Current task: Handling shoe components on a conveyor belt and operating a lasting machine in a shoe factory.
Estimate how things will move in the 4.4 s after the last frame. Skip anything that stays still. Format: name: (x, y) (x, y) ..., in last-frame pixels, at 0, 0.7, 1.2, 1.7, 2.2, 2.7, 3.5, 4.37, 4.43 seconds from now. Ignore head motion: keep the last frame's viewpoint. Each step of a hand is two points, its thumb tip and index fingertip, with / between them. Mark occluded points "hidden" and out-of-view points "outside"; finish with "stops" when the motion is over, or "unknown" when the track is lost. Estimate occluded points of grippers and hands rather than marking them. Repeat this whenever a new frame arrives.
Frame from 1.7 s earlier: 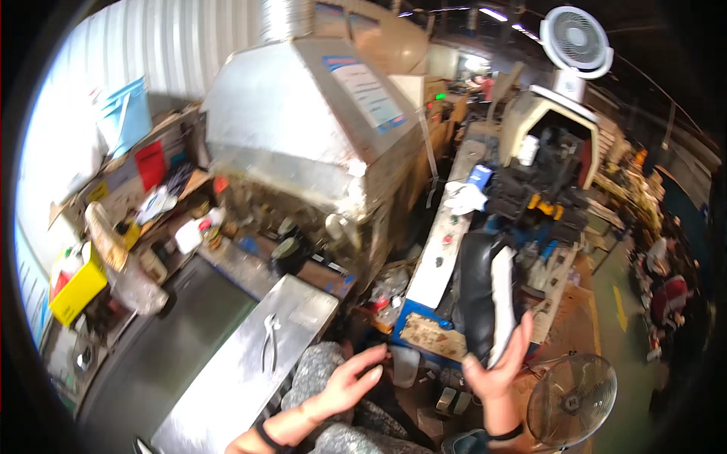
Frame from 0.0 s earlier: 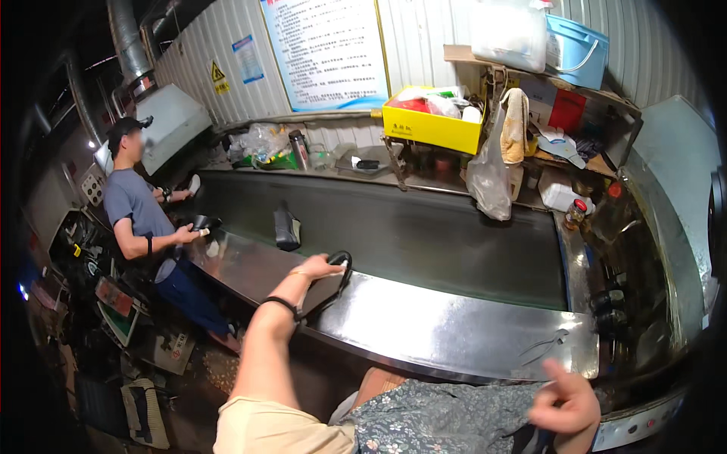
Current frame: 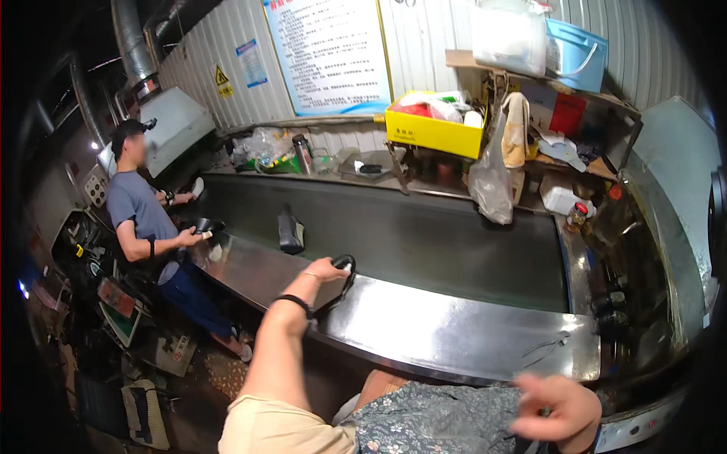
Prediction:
black shoe with white insole: (335, 284) (481, 402) outside outside (502, 450) outside (538, 427) (542, 417) (537, 419)
left hand: (346, 274)/(334, 266) (535, 398)/(545, 353) outside/(534, 442) (528, 452)/(547, 414) (550, 414)/(551, 423) (533, 446)/(551, 421) (523, 415)/(530, 403) (517, 394)/(509, 386) (508, 400)/(501, 391)
right hand: (519, 431)/(508, 377) (584, 412)/(581, 391) (596, 428)/(601, 413) (535, 437)/(546, 424) (534, 443)/(545, 428) (536, 441)/(549, 427) (510, 426)/(509, 436) (513, 415)/(520, 415) (512, 417)/(518, 417)

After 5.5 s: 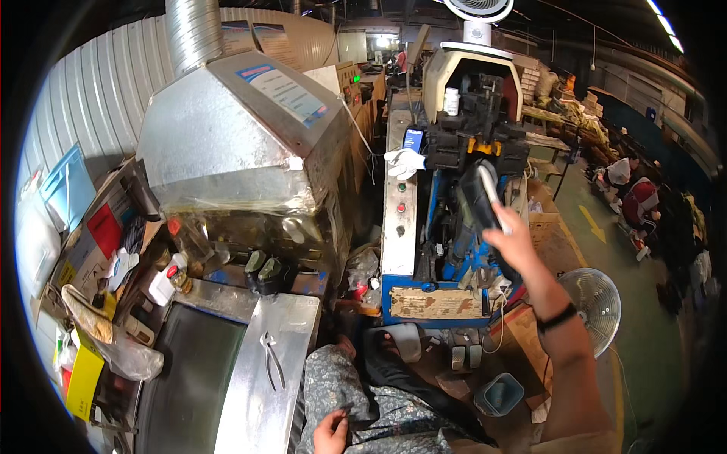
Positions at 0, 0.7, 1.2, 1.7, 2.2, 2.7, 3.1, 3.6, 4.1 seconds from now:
black shoe with white insole: (482, 202) (491, 179) hidden hidden hidden hidden hidden hidden hidden
left hand: (352, 420)/(347, 410) (349, 409)/(346, 404) (297, 420)/(298, 417) outside outside outside outside unknown
right hand: (487, 237)/(493, 207) (480, 210)/(490, 182) unknown

